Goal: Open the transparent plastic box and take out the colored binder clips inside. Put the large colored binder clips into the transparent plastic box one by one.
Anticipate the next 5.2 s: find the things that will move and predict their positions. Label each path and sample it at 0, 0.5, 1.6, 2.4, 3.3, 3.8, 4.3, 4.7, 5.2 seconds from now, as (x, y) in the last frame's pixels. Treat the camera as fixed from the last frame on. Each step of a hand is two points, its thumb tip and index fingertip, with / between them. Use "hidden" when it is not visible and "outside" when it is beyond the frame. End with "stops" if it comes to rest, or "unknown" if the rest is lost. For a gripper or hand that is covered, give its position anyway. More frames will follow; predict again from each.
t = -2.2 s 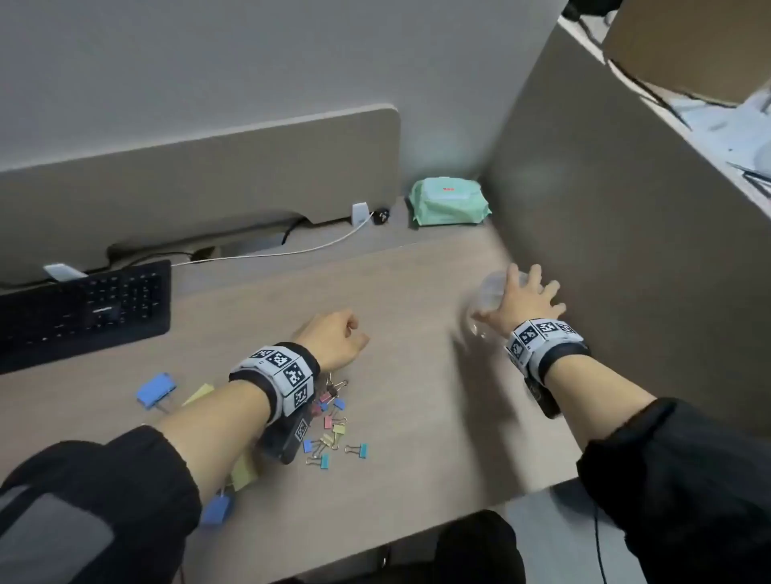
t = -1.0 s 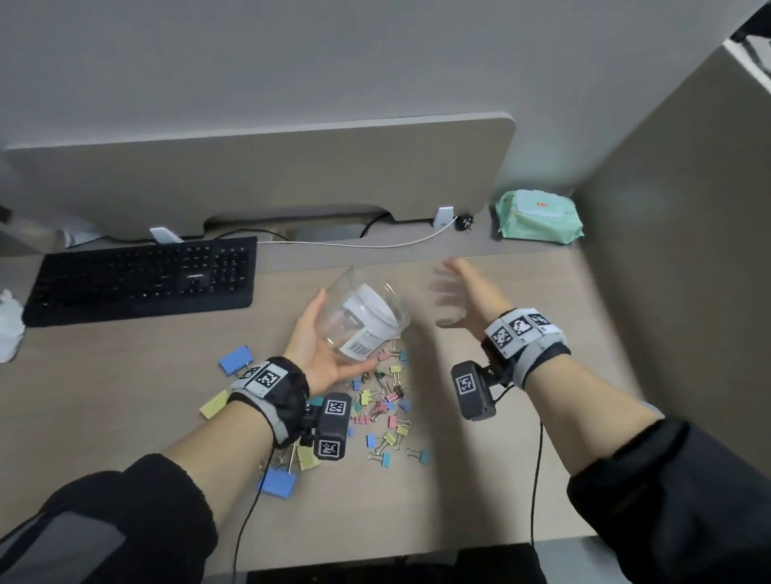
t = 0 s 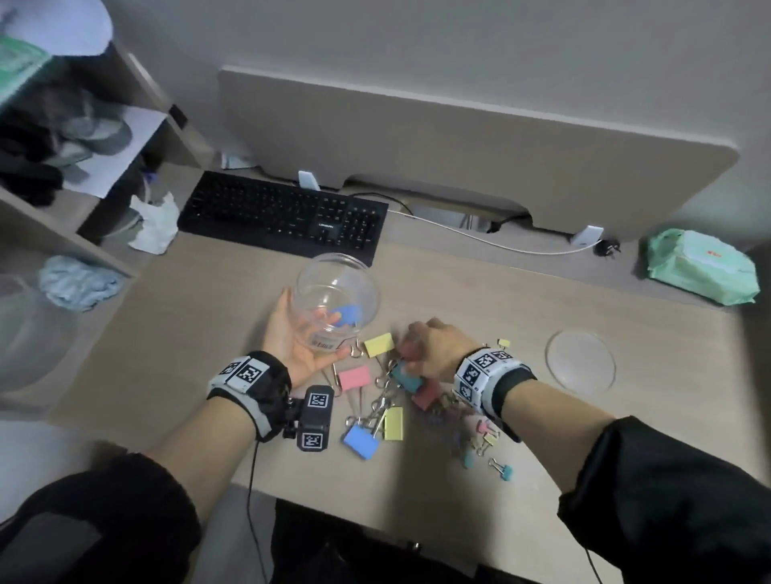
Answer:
large clear plastic tub: (334, 301) (320, 336) (354, 341) (341, 329) (266, 355) (261, 363) (249, 362) (271, 359) (285, 343)
large teal binder clip: (406, 378) hidden (382, 292) (366, 310) (284, 354) (276, 362) (264, 362) (284, 361) (282, 355)
large pink binder clip: (426, 394) hidden (367, 342) (357, 348) (281, 378) (276, 388) (266, 390) (283, 384) (281, 379)
large blue binder clip: (346, 315) (346, 315) (346, 315) (346, 315) (346, 315) (343, 315) (339, 317) (330, 276) (274, 326)
large yellow binder clip: hidden hidden hidden hidden (371, 344) hidden hidden hidden (284, 329)
left hand: (293, 285)/(334, 309) (277, 321)/(317, 342) (306, 326)/(350, 347) (298, 317)/(342, 329) (220, 353)/(269, 354) (213, 362)/(260, 363) (200, 363)/(247, 366) (222, 355)/(263, 358) (250, 333)/(297, 333)
right hand: (402, 370)/(410, 339) (419, 373)/(407, 351) (357, 311)/(372, 295) (345, 330)/(359, 300) (359, 355)/(377, 328) (351, 317)/(362, 308) (340, 323)/(342, 310) (319, 289)/(323, 273) (265, 345)/(267, 321)

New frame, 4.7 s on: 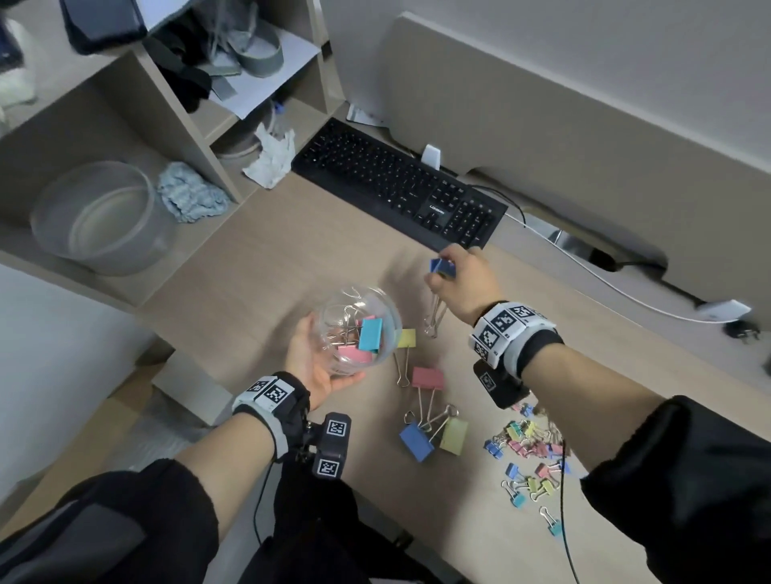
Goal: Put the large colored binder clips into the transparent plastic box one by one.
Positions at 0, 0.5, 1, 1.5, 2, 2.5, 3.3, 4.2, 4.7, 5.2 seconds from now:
large clear plastic tub: (357, 329) (382, 320) (369, 315) (359, 314) (319, 330) (332, 335) (348, 339) (368, 321) (366, 320) (374, 332)
large teal binder clip: (370, 335) (371, 330) (373, 324) (375, 319) (334, 330) (347, 337) (360, 341) hidden hidden hidden
large pink binder clip: (355, 354) (355, 349) (355, 344) (354, 339) (315, 351) (330, 357) (341, 362) hidden hidden hidden
large blue binder clip: (442, 266) (382, 302) (360, 293) (345, 295) (303, 314) (318, 318) (333, 320) (351, 305) (350, 294) (371, 298)
large yellow binder clip: hidden (395, 309) (379, 298) (333, 320) (293, 341) (306, 344) (319, 346) (347, 337) (338, 340) hidden
large yellow binder clip: (406, 338) (406, 338) (406, 338) (406, 338) (398, 335) hidden hidden (390, 306) (345, 320) (359, 335)
large pink binder clip: (428, 378) (428, 378) (428, 378) (428, 378) (428, 378) (428, 378) hidden (366, 310) (363, 309) (359, 308)
left hand: (315, 310)/(347, 323) (354, 299)/(394, 313) (338, 297)/(384, 310) (315, 302)/(357, 316) (273, 323)/(313, 334) (288, 327)/(325, 336) (302, 327)/(338, 340) (327, 310)/(360, 317) (322, 307)/(363, 315) (339, 309)/(378, 326)
right hand: (431, 277)/(438, 260) (373, 319)/(379, 294) (355, 307)/(368, 281) (414, 276)/(394, 278) (383, 344)/(409, 323) (416, 328)/(433, 329) (422, 330)/(438, 328) (360, 317)/(389, 300) (374, 339)/(355, 302) (388, 337)/(358, 312)

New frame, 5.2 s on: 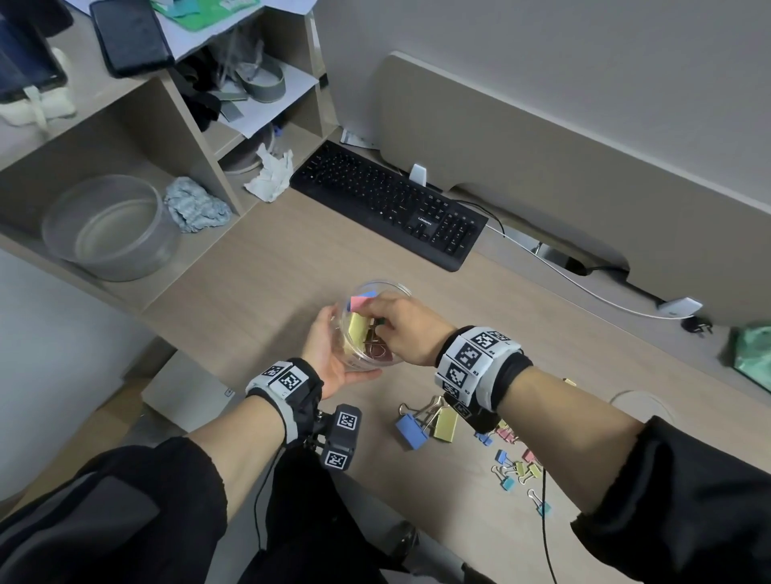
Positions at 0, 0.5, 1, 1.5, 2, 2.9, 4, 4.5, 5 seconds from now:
large clear plastic tub: (370, 326) (349, 325) (354, 355) (357, 366) (358, 367) (386, 366) (387, 357) (364, 355) (363, 356)
large teal binder clip: hidden (358, 313) (362, 344) (364, 354) (364, 356) hidden hidden (372, 340) (371, 341)
large pink binder clip: hidden (360, 346) (366, 373) (367, 384) (368, 385) hidden hidden hidden hidden
large blue binder clip: (367, 295) (336, 300) (341, 330) (344, 340) (343, 341) (379, 334) (383, 325) (350, 328) (349, 328)
large yellow binder clip: hidden hidden hidden hidden hidden (352, 372) (359, 361) (329, 365) (328, 366)
large yellow binder clip: (358, 328) (333, 336) (338, 366) (339, 375) (339, 378) (368, 374) (376, 364) (347, 367) (345, 367)
large pink binder clip: (358, 302) (332, 312) (338, 342) (341, 350) (341, 352) (378, 348) (380, 338) (350, 340) (349, 340)
large blue binder clip: (412, 431) (412, 431) (412, 431) (407, 421) (395, 404) (396, 386) (398, 384) (376, 377) (375, 376)
large yellow binder clip: (445, 424) (445, 424) (445, 424) (445, 424) (445, 424) (445, 424) (445, 424) (447, 423) (444, 373)
left hand: (339, 305)/(373, 322) (312, 314)/(344, 321) (317, 344)/(346, 349) (320, 352)/(349, 357) (318, 353)/(346, 359) (353, 341)/(380, 353) (360, 332)/(390, 349) (329, 338)/(358, 345) (328, 341)/(356, 346)
right hand: (385, 327)/(357, 305) (415, 308)/(404, 307) (428, 458)/(422, 405) (442, 411)/(433, 384) (429, 412)/(419, 392) (408, 344)/(404, 346) (400, 340)/(407, 346) (435, 407)/(445, 386) (439, 377)/(446, 378)

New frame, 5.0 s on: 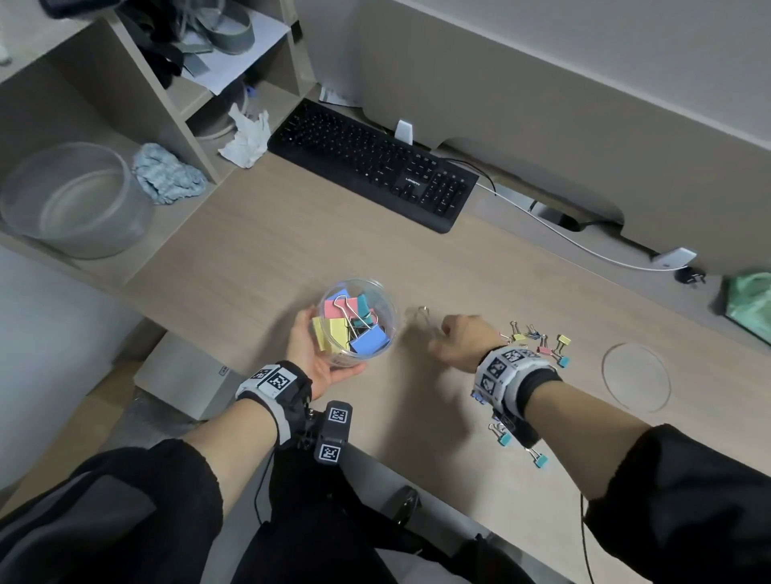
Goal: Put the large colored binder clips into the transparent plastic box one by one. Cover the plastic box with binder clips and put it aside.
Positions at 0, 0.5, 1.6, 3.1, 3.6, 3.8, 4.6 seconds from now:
large clear plastic tub: (355, 321) (384, 310) (401, 312) (488, 322) (445, 291) (447, 277) (482, 311)
large round clear lid: (636, 377) (636, 377) (636, 377) (619, 305) (496, 250) (482, 251) (522, 304)
large blue binder clip: (339, 294) (372, 282) hidden hidden hidden hidden hidden
large yellow binder clip: (319, 334) (354, 323) (370, 315) (458, 322) (419, 288) (418, 280) hidden
large yellow binder clip: (337, 334) (373, 322) (388, 320) (475, 330) (437, 293) (442, 278) hidden
large pink binder clip: (340, 307) (376, 296) (395, 297) (484, 305) (446, 266) (437, 253) hidden
large blue binder clip: (369, 341) (402, 333) (416, 334) (504, 347) (465, 311) (474, 288) (507, 334)
large yellow binder clip: (438, 334) hidden (424, 301) (519, 314) (482, 267) (483, 256) hidden
left hand: (317, 307)/(348, 312) (350, 298)/(386, 306) (374, 289)/(402, 308) (472, 298)/(491, 319) (419, 263)/(456, 280) (419, 253)/(451, 272) (473, 269)/(496, 309)
right hand: (434, 339)/(441, 339) (398, 298)/(421, 308) (440, 314)/(430, 305) (588, 290)/(631, 254) (477, 289)/(518, 273) (461, 298)/(495, 225) (515, 358)/(516, 254)

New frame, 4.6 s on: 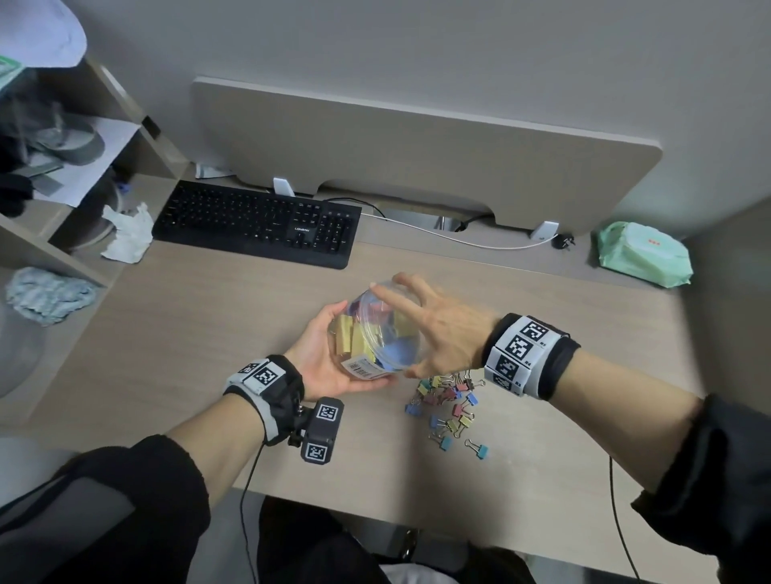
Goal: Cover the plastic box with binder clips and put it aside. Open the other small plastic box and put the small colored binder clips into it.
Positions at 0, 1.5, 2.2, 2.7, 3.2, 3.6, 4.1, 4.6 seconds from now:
large clear plastic tub: (373, 337) (654, 350) (656, 359) stops
large round clear lid: (390, 325) (667, 344) (671, 356) stops
small clear plastic jar: hidden (640, 377) (624, 419) (485, 372) (433, 363) (404, 361) (374, 358) (369, 361)
small round clear lid: hidden hidden hidden (491, 358) (502, 354) (535, 386) (543, 390) (543, 390)
large blue binder clip: (396, 353) hidden (668, 380) stops
bunch of small colored binder clips: hidden hidden hidden hidden hidden (464, 350) (444, 340) (425, 360)
left hand: (353, 302)/(390, 329) (531, 329)/(534, 336) (521, 358)/(519, 367) (488, 340)/(494, 349) (424, 334)/(439, 359) (397, 335)/(410, 354) (365, 332)/(385, 350) (357, 335)/(376, 353)
right hand: (405, 373)/(375, 282) (645, 361)/(706, 353) (604, 414)/(638, 407) (495, 333)/(505, 359) (485, 358)/(498, 343) (521, 392)/(547, 386) (427, 387)/(443, 330) (447, 370)/(433, 352)

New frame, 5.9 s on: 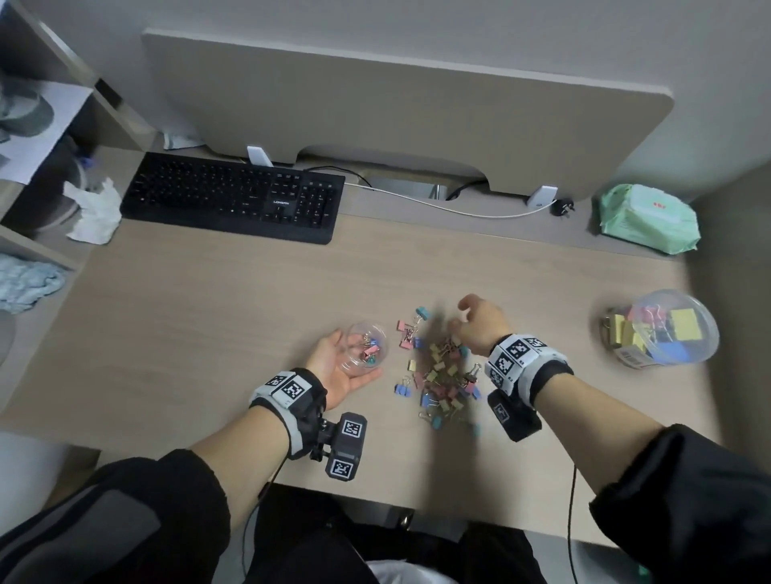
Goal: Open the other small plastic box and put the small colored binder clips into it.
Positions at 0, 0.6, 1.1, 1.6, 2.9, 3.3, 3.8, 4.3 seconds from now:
small clear plastic jar: (363, 347) (332, 358) (356, 363) (387, 358) (354, 369) (355, 374) (374, 372) (382, 363)
bunch of small colored binder clips: (369, 350) (340, 359) (362, 366) (392, 361) (358, 372) (359, 377) (376, 375) (384, 367)
bunch of small colored binder clips: (412, 329) (397, 326) (428, 342) (423, 346) (351, 361) (352, 364) (370, 363) (378, 358)
bunch of small colored binder clips: hidden hidden hidden (441, 380) (405, 378) (414, 362) (419, 354) (388, 363)
left hand: (343, 331)/(366, 338) (311, 340)/(337, 346) (338, 343)/(360, 352) (369, 338)/(392, 348) (337, 350)/(361, 356) (340, 354)/(361, 361) (355, 352)/(376, 362) (369, 347)/(392, 355)
right hand: (447, 323)/(458, 312) (408, 351)/(394, 322) (441, 352)/(432, 340) (422, 335)/(416, 334) (418, 401)/(395, 352) (426, 376)/(409, 351) (421, 347)/(418, 341) (417, 333)/(401, 334)

